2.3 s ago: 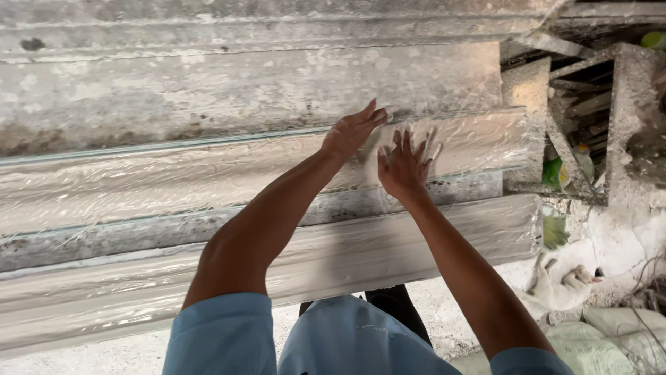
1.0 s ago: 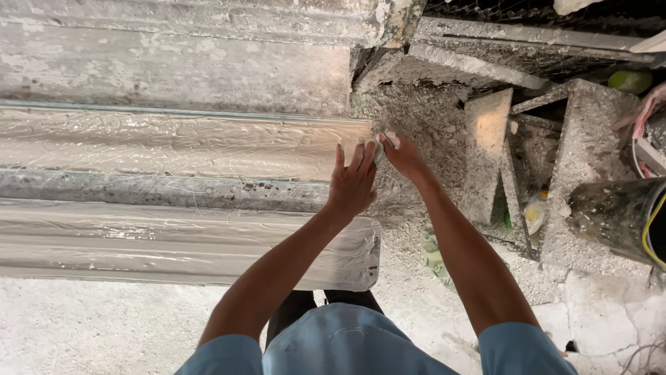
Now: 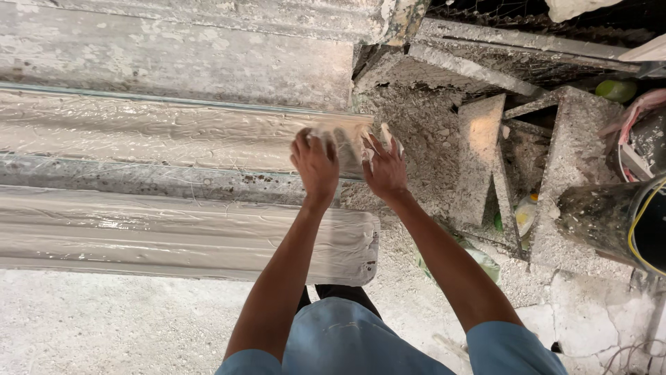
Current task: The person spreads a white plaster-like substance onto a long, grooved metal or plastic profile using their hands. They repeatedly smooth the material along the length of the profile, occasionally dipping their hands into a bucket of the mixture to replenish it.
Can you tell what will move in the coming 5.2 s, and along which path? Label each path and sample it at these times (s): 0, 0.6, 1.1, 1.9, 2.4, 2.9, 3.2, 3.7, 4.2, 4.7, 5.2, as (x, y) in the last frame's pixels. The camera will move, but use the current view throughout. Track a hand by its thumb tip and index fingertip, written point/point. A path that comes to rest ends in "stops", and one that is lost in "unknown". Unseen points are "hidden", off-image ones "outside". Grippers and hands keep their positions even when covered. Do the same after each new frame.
left hand: (330, 139)/(322, 138) (363, 178)/(358, 160) (374, 203)/(374, 194) (321, 195)/(314, 188) (243, 187)/(230, 179) (130, 173)/(137, 178) (21, 145)/(37, 137) (70, 191)/(56, 174) (14, 175)/(3, 172) outside outside
right hand: (366, 161)/(373, 163) (398, 137)/(387, 127) (379, 162)/(369, 140) (351, 176)/(335, 148) (236, 166)/(214, 143) (122, 153)/(90, 131) (105, 142)/(90, 112) (128, 176)/(107, 145) (12, 149)/outside outside outside

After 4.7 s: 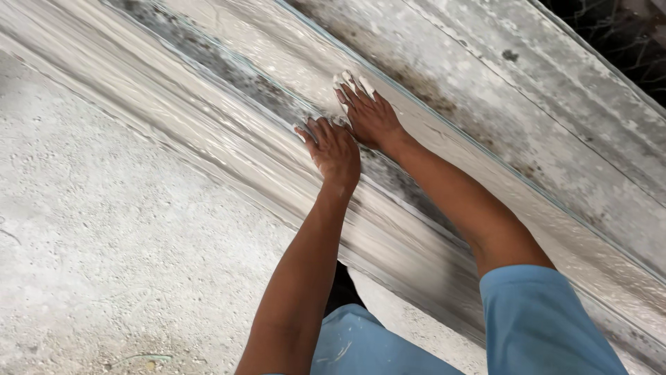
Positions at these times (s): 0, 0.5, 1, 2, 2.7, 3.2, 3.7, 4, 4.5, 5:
left hand: (344, 147)/(329, 132) (265, 94)/(254, 76) (195, 43)/(184, 29) outside/(114, 5) outside outside outside outside (239, 61)/(230, 43) (307, 160)/(299, 137)
right hand: (341, 119)/(337, 85) (269, 66)/(262, 33) (199, 26)/outside (152, 17)/outside outside outside outside (237, 39)/(260, 19) (340, 92)/(362, 74) (447, 156)/(469, 135)

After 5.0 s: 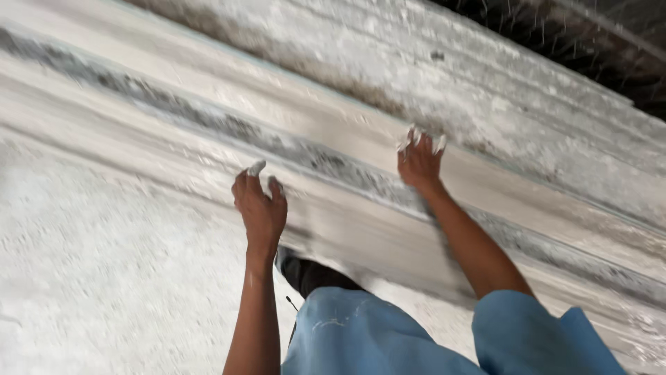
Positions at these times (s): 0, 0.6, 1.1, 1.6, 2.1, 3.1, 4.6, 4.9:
left hand: (273, 186)/(262, 168) (468, 311)/(460, 294) (629, 348)/(620, 330) (655, 360)/(641, 341) outside (374, 351)/(357, 338) outside outside
right hand: (399, 156)/(414, 134) (558, 226)/(570, 205) (665, 289)/outside outside (627, 292)/(623, 262) (379, 197)/(372, 167) (150, 44)/(164, 54) (131, 75)/(133, 58)

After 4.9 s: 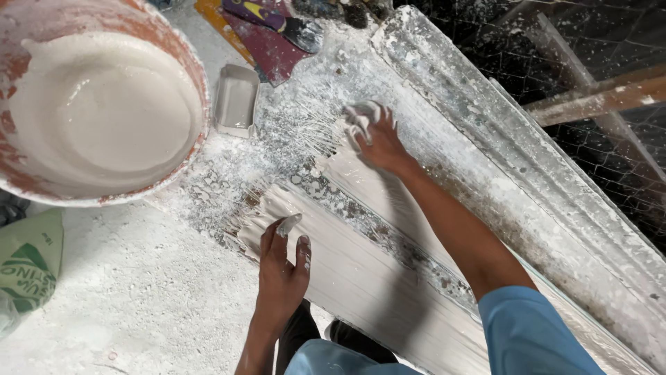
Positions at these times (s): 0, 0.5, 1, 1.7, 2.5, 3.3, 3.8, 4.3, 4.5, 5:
left hand: (306, 240)/(295, 218) (355, 275)/(348, 251) outside outside outside outside outside outside outside outside
right hand: (360, 136)/(360, 116) (398, 169)/(394, 143) (543, 272)/(542, 248) outside/(665, 326) outside outside outside outside outside outside

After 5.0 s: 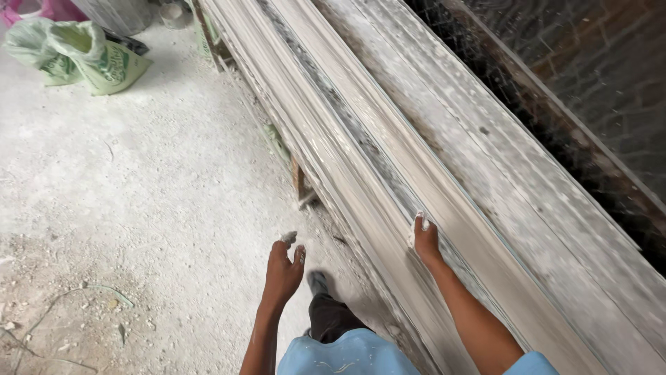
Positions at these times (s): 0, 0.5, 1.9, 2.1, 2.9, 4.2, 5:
left hand: (301, 247)/(294, 234) (263, 155)/(258, 150) (341, 83)/(341, 83) (342, 85)/(339, 85) (345, 83)/(350, 80) outside outside
right hand: (418, 212)/(414, 226) (330, 174)/(335, 177) outside outside outside (252, 6)/(252, 3) outside/(275, 2)

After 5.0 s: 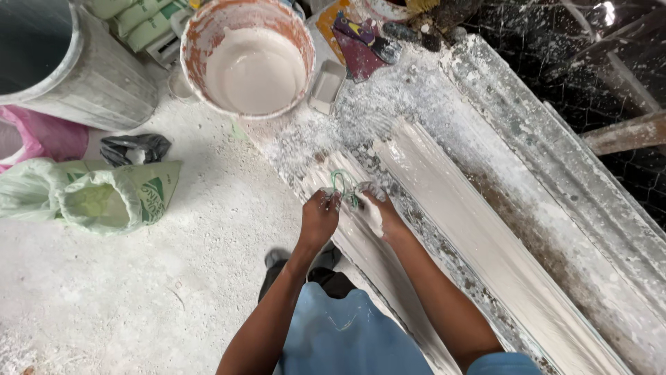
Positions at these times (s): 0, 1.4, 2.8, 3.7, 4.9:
green string loop: (352, 194) (392, 104) (353, 91) stops
green string loop: (338, 184) (321, 153) (300, 135) (296, 129) (307, 138)
left hand: (337, 195)/(334, 201) (297, 168)/(293, 171) (277, 163)/(274, 157) (259, 147)/(255, 144) (265, 128)/(261, 125)
right hand: (366, 191)/(373, 188) (396, 118)/(398, 111) (288, 172)/(291, 167) (267, 163)/(278, 157) (288, 151)/(311, 151)

